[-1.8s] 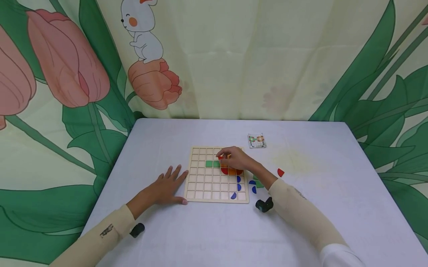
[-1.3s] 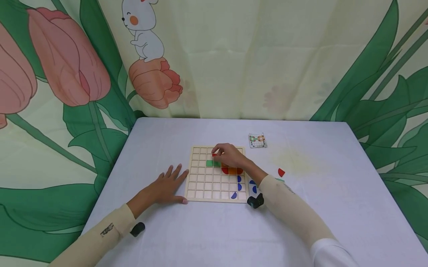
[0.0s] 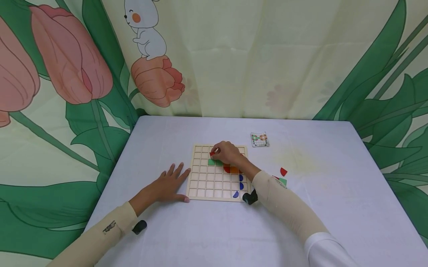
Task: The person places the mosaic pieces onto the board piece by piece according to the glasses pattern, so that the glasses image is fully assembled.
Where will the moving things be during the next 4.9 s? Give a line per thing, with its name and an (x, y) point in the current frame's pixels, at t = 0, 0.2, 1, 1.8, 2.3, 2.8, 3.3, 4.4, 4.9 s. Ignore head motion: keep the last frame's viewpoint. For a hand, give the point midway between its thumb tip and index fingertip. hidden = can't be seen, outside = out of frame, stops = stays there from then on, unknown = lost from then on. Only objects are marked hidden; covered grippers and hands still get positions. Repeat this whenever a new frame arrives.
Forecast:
green square mosaic piece: (259, 176) (259, 176) (259, 176) (259, 176) (259, 176) (259, 176) (260, 172) (243, 161) (233, 159)
right hand: (213, 156) (212, 156) (212, 157) (251, 165) (260, 175) (260, 176) (258, 175) (244, 163) (232, 159)

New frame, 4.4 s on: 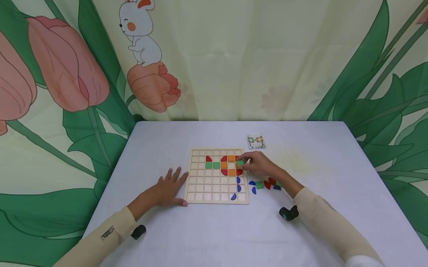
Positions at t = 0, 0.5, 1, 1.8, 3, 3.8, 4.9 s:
green square mosaic piece: (239, 163) (230, 161) (221, 158) (208, 157) (201, 158) stops
right hand: (241, 165) (229, 161) (221, 160) (208, 158) (203, 159) (203, 159) (257, 159)

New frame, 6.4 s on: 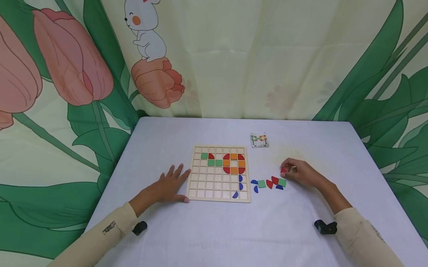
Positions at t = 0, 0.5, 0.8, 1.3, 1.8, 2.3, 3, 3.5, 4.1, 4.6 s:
red quarter-circle mosaic piece: (284, 170) (275, 163) (265, 160) (242, 156) (220, 156) (208, 153) (197, 155) stops
right hand: (284, 173) (275, 166) (264, 163) (243, 158) (221, 156) (209, 155) (199, 157) (200, 156) (199, 157) (206, 157)

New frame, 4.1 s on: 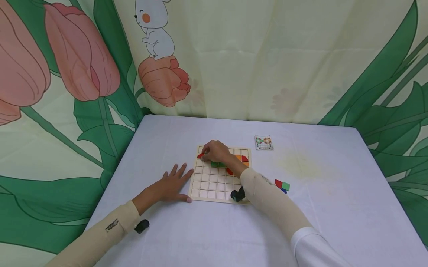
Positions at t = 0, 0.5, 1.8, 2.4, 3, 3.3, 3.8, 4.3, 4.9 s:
green square mosaic piece: (286, 186) (286, 186) (286, 186) (286, 185) (284, 181) (274, 179) (255, 175) (235, 173) (213, 169)
right hand: (203, 157) (210, 158) (288, 185) (288, 187) (285, 183) (275, 180) (256, 177) (236, 175) (215, 170)

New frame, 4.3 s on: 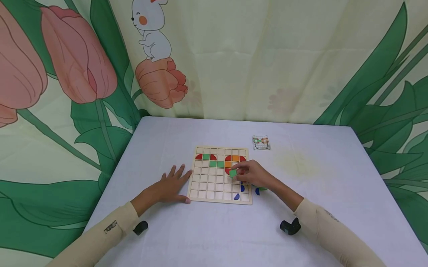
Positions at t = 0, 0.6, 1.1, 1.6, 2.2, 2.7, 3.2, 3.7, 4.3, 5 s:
green square mosaic piece: (233, 173) (212, 169) (203, 165) (200, 163) stops
right hand: (234, 175) (213, 170) (205, 167) (200, 165) (200, 165) (200, 164) (200, 164) (222, 165) (263, 178) (279, 184)

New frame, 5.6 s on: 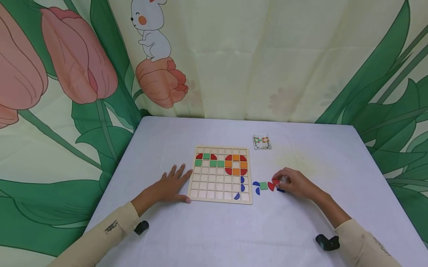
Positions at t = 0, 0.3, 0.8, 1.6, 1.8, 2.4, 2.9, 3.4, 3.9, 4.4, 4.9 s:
red quarter-circle mosaic piece: (276, 181) (276, 179) (272, 174) (249, 168) (242, 168) (226, 169) (208, 169) (199, 168) stops
right hand: (277, 184) (276, 183) (272, 177) (249, 172) (242, 170) (228, 172) (210, 171) (200, 172) (201, 171) (201, 171) (204, 173)

